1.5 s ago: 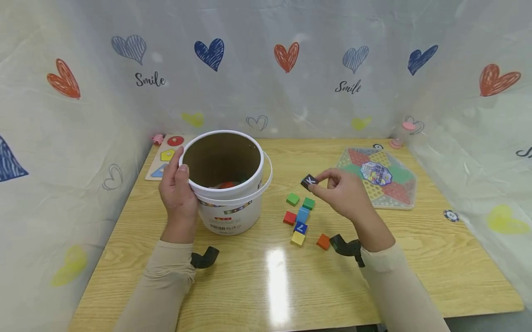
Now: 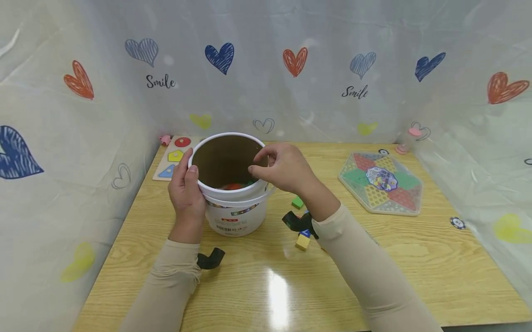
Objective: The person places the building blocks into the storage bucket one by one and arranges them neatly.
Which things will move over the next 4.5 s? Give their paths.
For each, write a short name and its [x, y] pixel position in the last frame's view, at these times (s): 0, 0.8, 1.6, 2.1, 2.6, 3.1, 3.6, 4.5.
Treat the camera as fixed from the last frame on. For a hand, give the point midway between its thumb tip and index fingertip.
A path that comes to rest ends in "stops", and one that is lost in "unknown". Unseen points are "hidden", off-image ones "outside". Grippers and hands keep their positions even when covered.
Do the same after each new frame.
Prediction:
orange block: [330, 246] [330, 246] [331, 246] [333, 240] [312, 188] [264, 169] hidden hidden
right hand: [251, 167] [319, 207] [327, 250] [329, 241] [307, 193] [263, 173] [268, 165] [308, 244]

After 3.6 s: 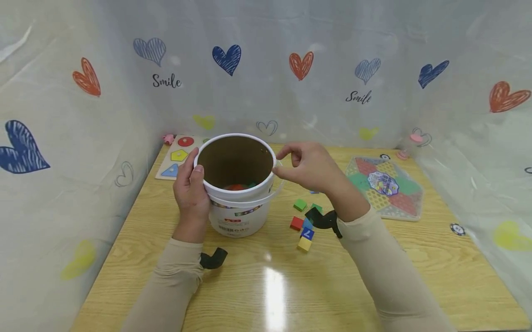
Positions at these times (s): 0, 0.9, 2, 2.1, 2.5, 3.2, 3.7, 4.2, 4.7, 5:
yellow block: [304, 244] [304, 244] [304, 245] [305, 242] [306, 206] [264, 169] hidden hidden hidden hidden
right hand: [273, 167] [309, 246] [306, 249] [306, 245] [306, 210] [267, 170] [313, 182] [321, 206] stops

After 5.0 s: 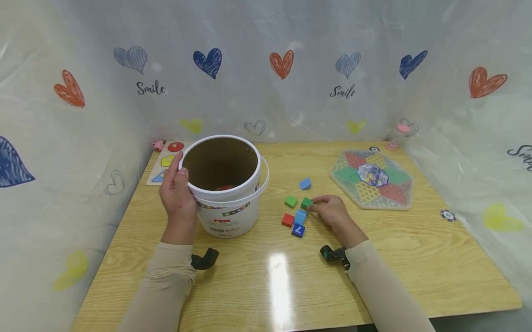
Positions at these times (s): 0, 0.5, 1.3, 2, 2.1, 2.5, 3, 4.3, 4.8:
dark green block: [307, 203] [293, 175] [250, 163] hidden hidden hidden hidden hidden hidden
flat medium-blue block: [305, 184] [305, 184] [305, 184] [305, 184] [305, 184] [305, 184] [306, 184] [253, 163] hidden
right hand: [308, 204] [295, 176] [251, 165] [308, 171] [311, 175] [308, 184] [308, 188] [258, 165] [287, 173]

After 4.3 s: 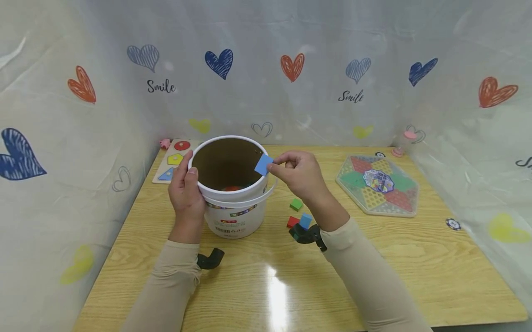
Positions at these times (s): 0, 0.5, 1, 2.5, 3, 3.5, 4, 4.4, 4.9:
light green block: [296, 205] [296, 205] [297, 203] [261, 168] hidden hidden hidden hidden hidden
light blue triangular block: [305, 220] [305, 220] [305, 220] [305, 220] [305, 220] [305, 220] [305, 221] [304, 214] [272, 166]
right hand: [268, 167] [296, 176] [298, 204] [263, 171] [291, 176] [307, 216] [306, 218] [305, 212] [277, 169]

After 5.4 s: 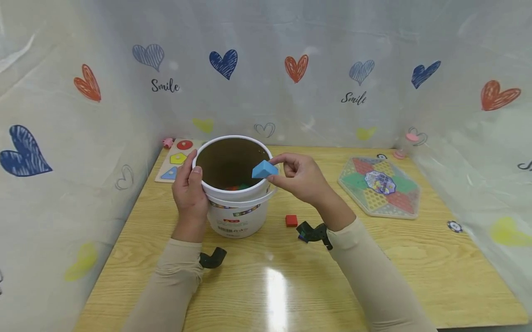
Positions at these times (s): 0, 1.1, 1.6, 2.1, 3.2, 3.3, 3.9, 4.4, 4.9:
red block: [291, 220] [292, 219] [301, 196] [272, 171] hidden hidden hidden hidden hidden
dark blue block with number 7: [302, 238] [302, 238] [302, 238] [302, 238] [302, 238] [302, 238] [306, 233] [293, 177] [263, 168]
right hand: [267, 172] [293, 220] [300, 198] [273, 175] [304, 205] [306, 218] [305, 235] [294, 178] [264, 169]

